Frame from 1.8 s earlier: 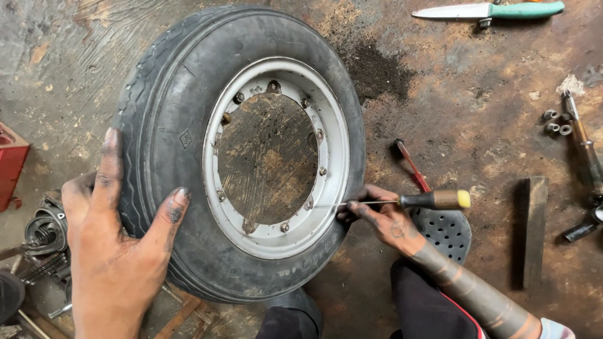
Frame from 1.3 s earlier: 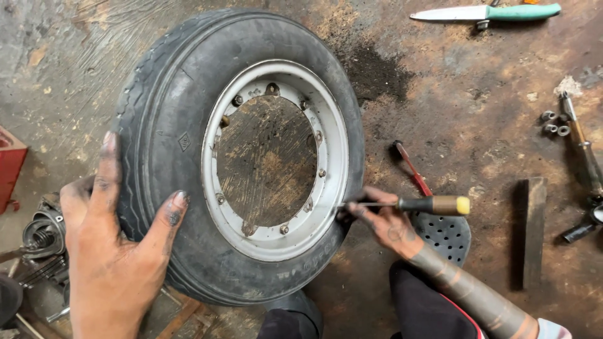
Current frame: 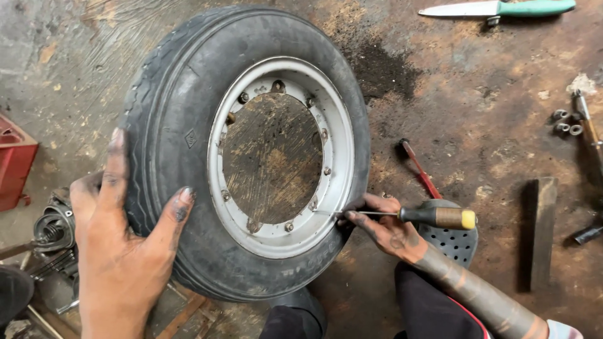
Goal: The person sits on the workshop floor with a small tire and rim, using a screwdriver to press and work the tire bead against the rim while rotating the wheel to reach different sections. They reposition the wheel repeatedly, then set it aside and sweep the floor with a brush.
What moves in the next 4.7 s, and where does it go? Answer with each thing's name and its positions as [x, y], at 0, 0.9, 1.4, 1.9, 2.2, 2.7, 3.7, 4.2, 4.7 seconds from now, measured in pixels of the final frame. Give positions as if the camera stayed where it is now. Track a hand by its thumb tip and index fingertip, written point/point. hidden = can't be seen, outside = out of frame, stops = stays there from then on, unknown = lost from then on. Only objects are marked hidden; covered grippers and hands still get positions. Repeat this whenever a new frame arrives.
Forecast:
small black tire on silver rim: [248, 153] [245, 156] [247, 156] [244, 160] [247, 156] [245, 159] [244, 163] stops
black and yellow screwdriver: [407, 215] [405, 215] [405, 216] [404, 211] [398, 218] [388, 235] [379, 253] [358, 240] [360, 225]
left hand: [185, 204]/[119, 139] [185, 206]/[118, 144] [187, 207]/[121, 144] [186, 207]/[120, 146] [185, 207]/[118, 146] [185, 208]/[118, 148] [171, 203]/[107, 151] stops
right hand: [355, 217]/[358, 197] [354, 220]/[369, 208] [348, 218]/[346, 216] [352, 218]/[352, 209] [344, 226]/[345, 218] [328, 244]/[320, 241] [314, 253]/[312, 241] [304, 247]/[311, 237] [302, 245]/[305, 241]

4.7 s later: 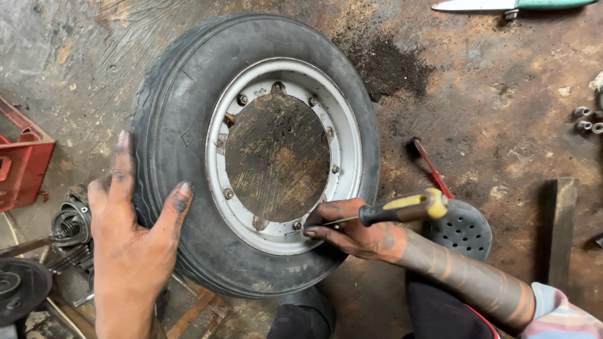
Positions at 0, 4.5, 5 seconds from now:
black and yellow screwdriver: [371, 216] [427, 154] [416, 147]
right hand: [313, 235]/[315, 232] [378, 160]/[369, 159] [360, 162]/[365, 154]

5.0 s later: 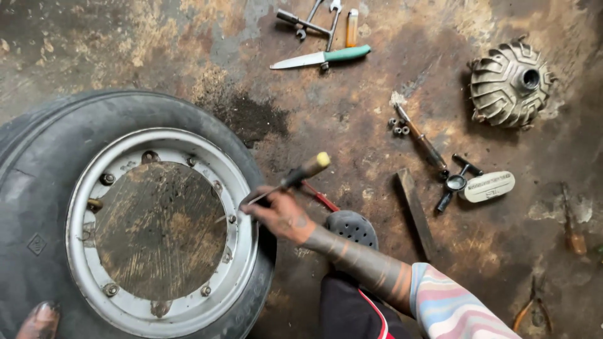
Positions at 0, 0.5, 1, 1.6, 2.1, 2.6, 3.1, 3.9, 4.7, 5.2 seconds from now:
small black tire on silver rim: hidden [118, 239] [114, 237] [110, 241] [191, 327] [319, 281] [330, 271] [300, 293] outside outside
black and yellow screwdriver: [286, 183] [340, 154] [313, 171] [365, 161] hidden hidden hidden outside stops
right hand: [245, 210]/[249, 201] [301, 174]/[301, 172] [276, 185]/[277, 183] [327, 172]/[325, 173] [372, 149]/[340, 172] [463, 215]/[437, 211] [461, 180]/[454, 185] [395, 217]/[383, 211] [359, 328]/[349, 259] outside

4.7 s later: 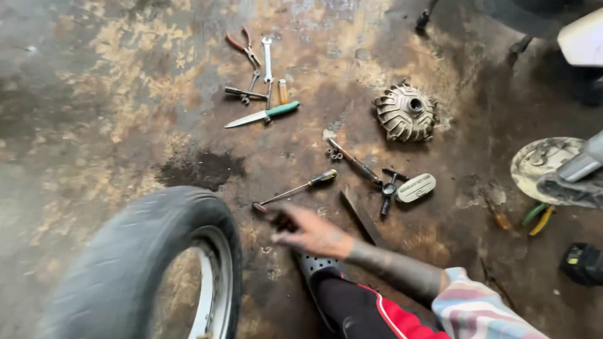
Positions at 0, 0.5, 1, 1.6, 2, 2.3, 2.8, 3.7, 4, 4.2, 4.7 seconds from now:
small black tire on silver rim: [272, 308] outside [306, 293] [262, 329] outside outside outside outside outside outside outside
right hand: [276, 245]/[269, 213] outside/[248, 324] [271, 310]/[284, 231] [281, 229]/[279, 201] [274, 231]/[260, 206] [240, 307]/[219, 270] outside outside outside outside outside

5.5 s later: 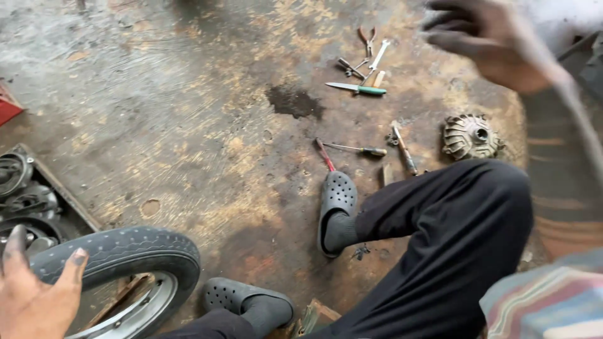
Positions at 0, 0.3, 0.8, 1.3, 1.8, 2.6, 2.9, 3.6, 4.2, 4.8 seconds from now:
small black tire on silver rim: [113, 287] [128, 279] [164, 243] [205, 204] stops
small red-handled brush: [325, 156] [325, 156] [325, 156] [338, 193] [322, 214] [334, 149] [316, 175] [316, 145] [285, 187] [291, 153]
left hand: [75, 259]/[12, 237] [107, 255]/[68, 227] unknown
right hand: [436, 46]/[428, 13] [542, 147]/[540, 135] [381, 228]/[381, 219] [341, 222]/[345, 212] [357, 229]/[347, 224] [367, 173]/[363, 169] [352, 201]/[347, 198] [346, 169]/[341, 168] [321, 206]/[312, 194] [317, 178]/[317, 180]

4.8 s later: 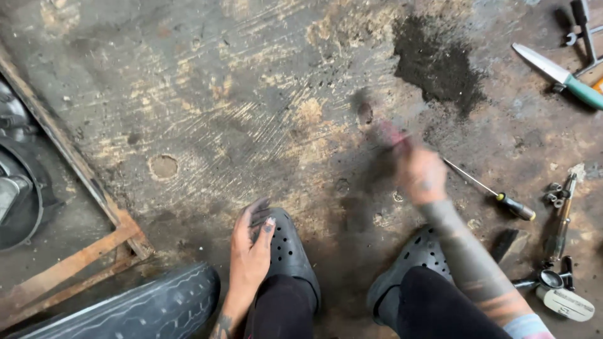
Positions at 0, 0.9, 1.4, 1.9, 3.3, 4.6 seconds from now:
small red-handled brush: [386, 130] [322, 140] [382, 68] [362, 97] [365, 215] [438, 172]
right hand: [397, 160]/[395, 158] [347, 143]/[344, 142] [385, 119]/[386, 116] [381, 135]/[378, 107] [421, 209]/[414, 214] [467, 188]/[457, 177]

